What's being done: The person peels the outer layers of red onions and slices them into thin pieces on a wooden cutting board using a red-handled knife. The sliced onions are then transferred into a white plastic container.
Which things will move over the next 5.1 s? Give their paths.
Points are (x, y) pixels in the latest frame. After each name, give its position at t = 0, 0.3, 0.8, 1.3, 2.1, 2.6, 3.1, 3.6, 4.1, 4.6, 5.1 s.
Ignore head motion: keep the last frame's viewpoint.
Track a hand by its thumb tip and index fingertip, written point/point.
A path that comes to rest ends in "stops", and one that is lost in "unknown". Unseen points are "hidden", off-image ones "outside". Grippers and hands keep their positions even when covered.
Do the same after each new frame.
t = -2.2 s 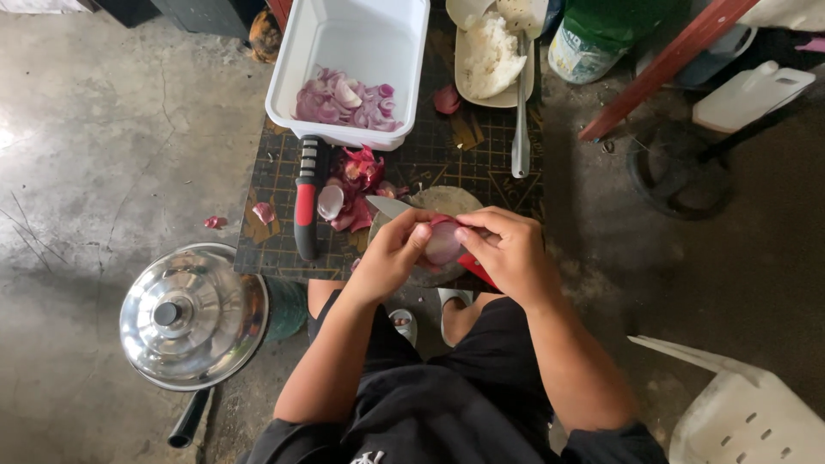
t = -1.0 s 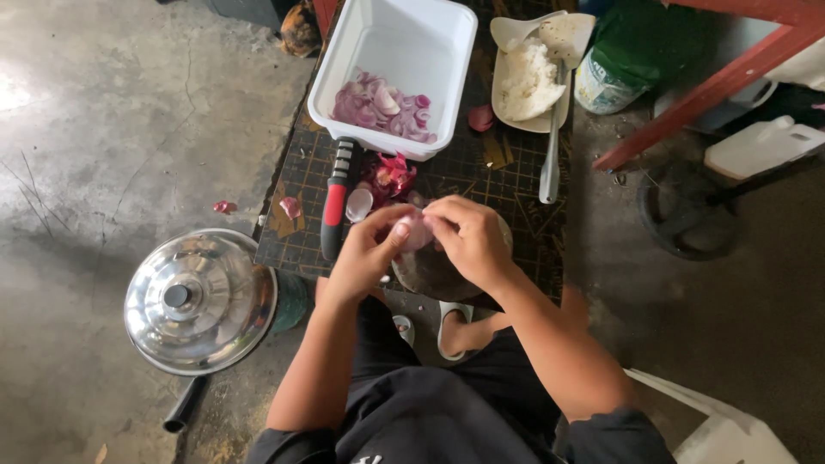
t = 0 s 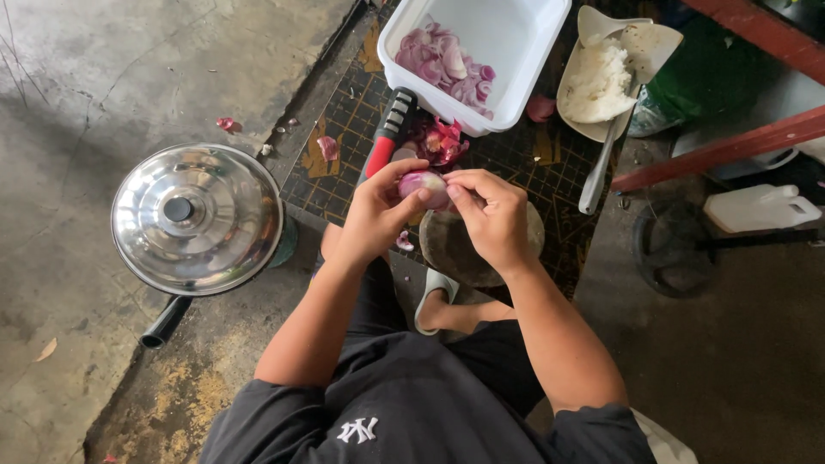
red onion half: (423, 189) (422, 189) (419, 191) (422, 199) (410, 172) (431, 142) (433, 144) (423, 144) (415, 153) (420, 153) (377, 157)
piece of onion skin: hidden hidden hidden (440, 188) (455, 160) hidden hidden hidden hidden hidden hidden
left hand: (427, 190)/(424, 161) (427, 193)/(426, 163) (427, 195)/(425, 164) (430, 208)/(432, 177) (407, 174)/(408, 149) (437, 147)/(428, 117) (447, 157)/(427, 117) (434, 165)/(418, 119) (432, 174)/(421, 127) (426, 178)/(419, 124) (359, 156)/(386, 131)
right hand: (448, 181)/(445, 182) (452, 180)/(447, 190) (445, 187)/(442, 188) (454, 195)/(456, 202) (459, 158)/(452, 157) (443, 152)/(450, 125) (449, 163)/(439, 121) (435, 162)/(422, 130) (436, 169)/(415, 133) (441, 133)/(424, 119) (444, 132)/(433, 111)

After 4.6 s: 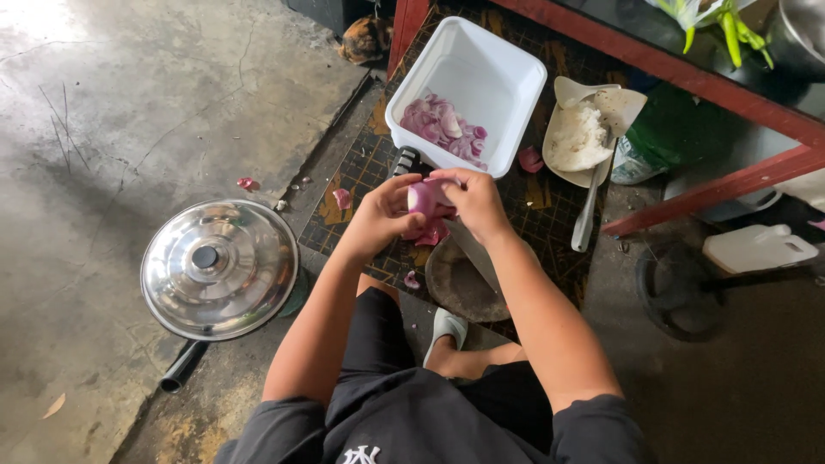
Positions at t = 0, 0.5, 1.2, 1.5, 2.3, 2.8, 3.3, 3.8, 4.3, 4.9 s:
red onion half: (423, 198) (386, 203) (403, 202) (407, 207) (389, 201) (394, 194) (391, 231) (478, 287) (492, 269) (513, 273)
red-handled knife: (482, 262) (482, 262) (482, 262) (482, 262) (482, 262) (482, 262) (482, 262) (553, 267) (575, 279) (565, 280)
thin translucent onion membrane: hidden hidden hidden hidden (437, 191) (424, 199) (413, 206) stops
left hand: (429, 220)/(421, 174) (371, 202)/(393, 182) (403, 201)/(394, 189) (403, 207)/(399, 190) (369, 196)/(390, 184) (392, 193)/(389, 176) (410, 250)/(385, 208) (485, 306)/(490, 275) (467, 284)/(499, 267) (503, 280)/(516, 277)
right hand: (441, 182)/(426, 171) (444, 181)/(434, 164) (420, 212)/(420, 210) (429, 198)/(428, 200) (431, 195)/(429, 179) (433, 200)/(430, 176) (474, 200)/(457, 179) (536, 327)/(550, 300) (545, 360)/(553, 323) (539, 354)/(533, 313)

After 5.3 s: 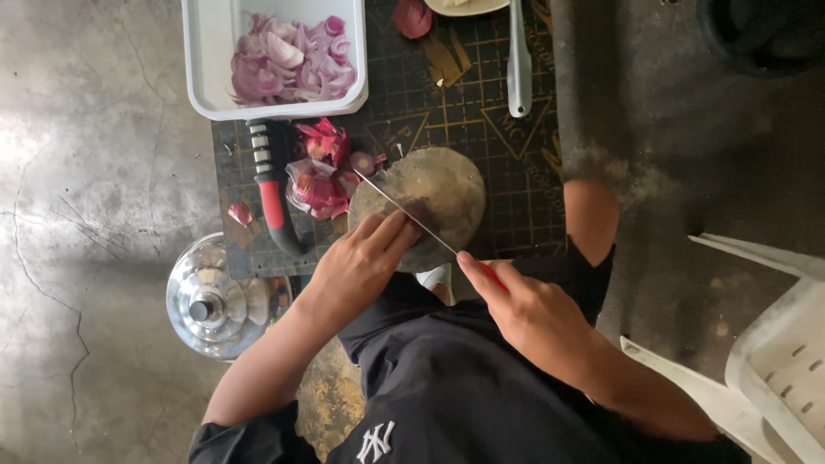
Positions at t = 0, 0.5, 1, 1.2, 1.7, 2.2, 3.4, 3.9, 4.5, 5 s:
red onion half: (411, 220) (407, 222) (406, 228) (402, 231) (400, 230) (400, 232) (394, 236) (395, 237) (395, 238) (390, 243)
red-handled knife: (432, 235) (428, 234) (422, 229) (423, 239) (417, 234) (411, 228) (408, 244) (404, 241) (401, 234) (391, 243)
left hand: (404, 240)/(415, 228) (402, 242)/(411, 228) (401, 238)/(410, 227) (398, 239)/(406, 229) (393, 237)/(403, 227) (395, 238)/(404, 227) (382, 253)/(396, 233) (385, 246)/(399, 233) (384, 250)/(398, 230) (380, 252)/(395, 239)
right hand: (493, 291)/(458, 258) (490, 291)/(454, 255) (481, 287)/(450, 253) (482, 302)/(447, 264) (478, 296)/(443, 259) (470, 289)/(438, 254) (476, 304)/(444, 266) (471, 301)/(438, 263) (462, 297)/(432, 255) (460, 298)/(424, 264)

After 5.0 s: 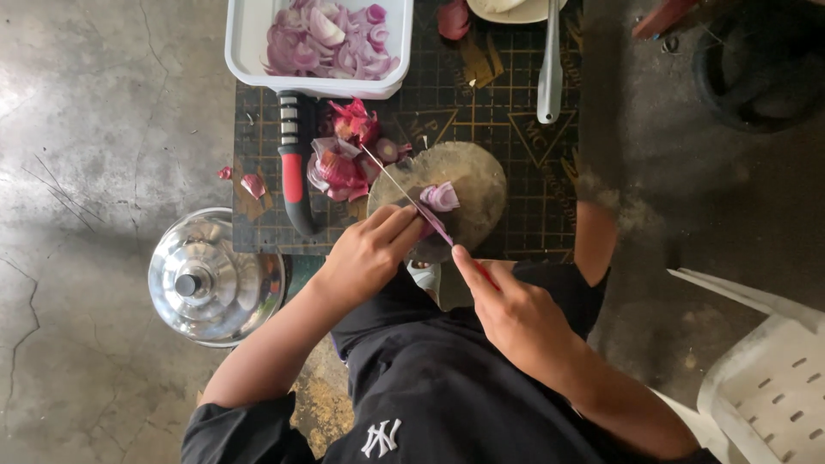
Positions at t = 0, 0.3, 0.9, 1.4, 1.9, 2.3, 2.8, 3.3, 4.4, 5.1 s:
left hand: (412, 231)/(425, 222) (411, 228)/(422, 220) (411, 229)/(422, 219) (407, 229)/(421, 220) (408, 229)/(421, 220) (404, 229)/(419, 219) (396, 238)/(419, 219) (400, 233)/(421, 216) stops
right hand: (480, 288)/(451, 250) (476, 285)/(448, 249) (476, 281)/(446, 245) (467, 271)/(440, 233) (465, 271)/(440, 235) (467, 280)/(440, 244) (465, 286)/(445, 243) (463, 278)/(440, 237) (465, 286)/(442, 243) (463, 287)/(440, 244)

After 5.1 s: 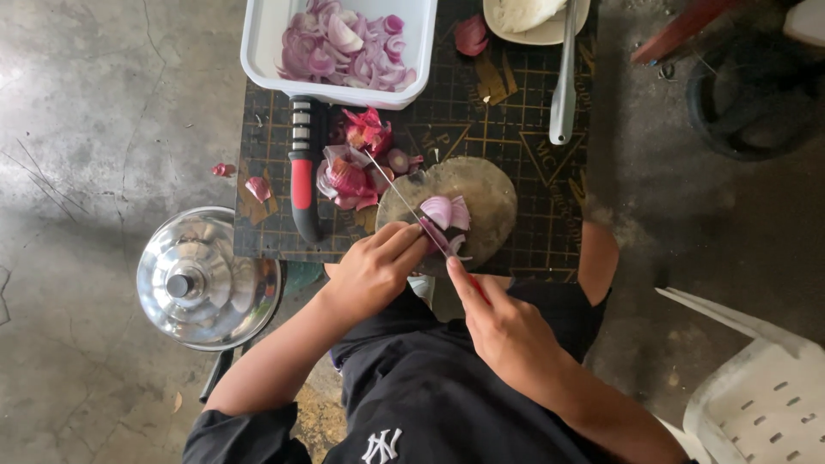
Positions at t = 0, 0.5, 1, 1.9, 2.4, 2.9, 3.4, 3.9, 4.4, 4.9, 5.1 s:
red-handled knife: (433, 232) (430, 232) (433, 232) (430, 238) (425, 230) (427, 227) (442, 216) (507, 214) (503, 247) (475, 255) (473, 255)
left hand: (410, 247)/(428, 239) (415, 255)/(428, 239) (418, 256)/(429, 240) (418, 260)/(425, 240) (410, 253)/(427, 241) (417, 249)/(425, 246) (398, 216)/(398, 222) (375, 45)/outside (435, 253)/(461, 182) (437, 232)/(444, 202) (439, 231)/(452, 201)
right hand: (471, 305)/(451, 262) (471, 304)/(445, 264) (466, 296)/(444, 260) (468, 301)/(443, 264) (463, 291)/(440, 257) (472, 283)/(443, 245) (481, 283)/(462, 241) (524, 264)/(525, 226) (520, 291)/(524, 253) (497, 299)/(493, 260) (496, 299)/(491, 259)

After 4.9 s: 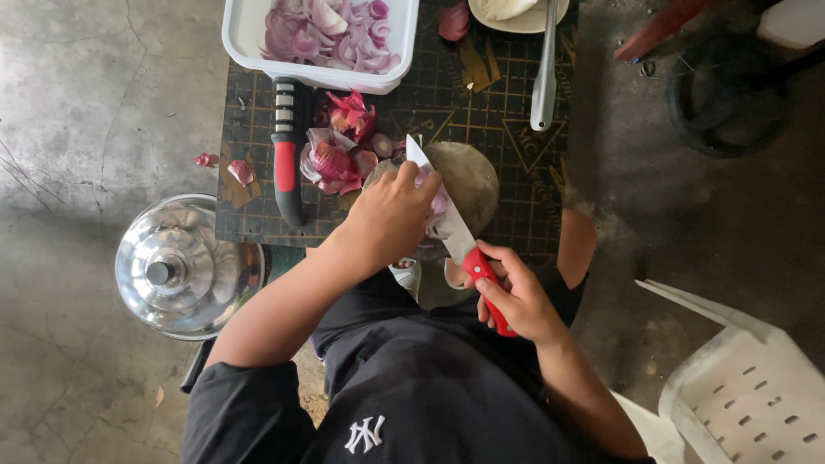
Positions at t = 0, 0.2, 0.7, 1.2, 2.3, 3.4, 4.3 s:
red-handled knife: (459, 238) (457, 238) (465, 237) (457, 193) (456, 89) (431, 231) (430, 232)
batch of onion slices: (436, 206) (437, 203) (443, 197) (419, 139) (313, 22) hidden hidden
left hand: (422, 216)/(429, 186) (424, 215)/(437, 185) (436, 211)/(449, 181) (418, 160)/(434, 117) (353, 76)/(357, 61) (403, 229)/(411, 222) (403, 233)/(412, 221)
right hand: (480, 281)/(477, 243) (479, 281)/(475, 243) (489, 280)/(482, 239) (481, 232)/(474, 193) (479, 139)/(478, 86) (480, 283)/(454, 256) (481, 283)/(454, 256)

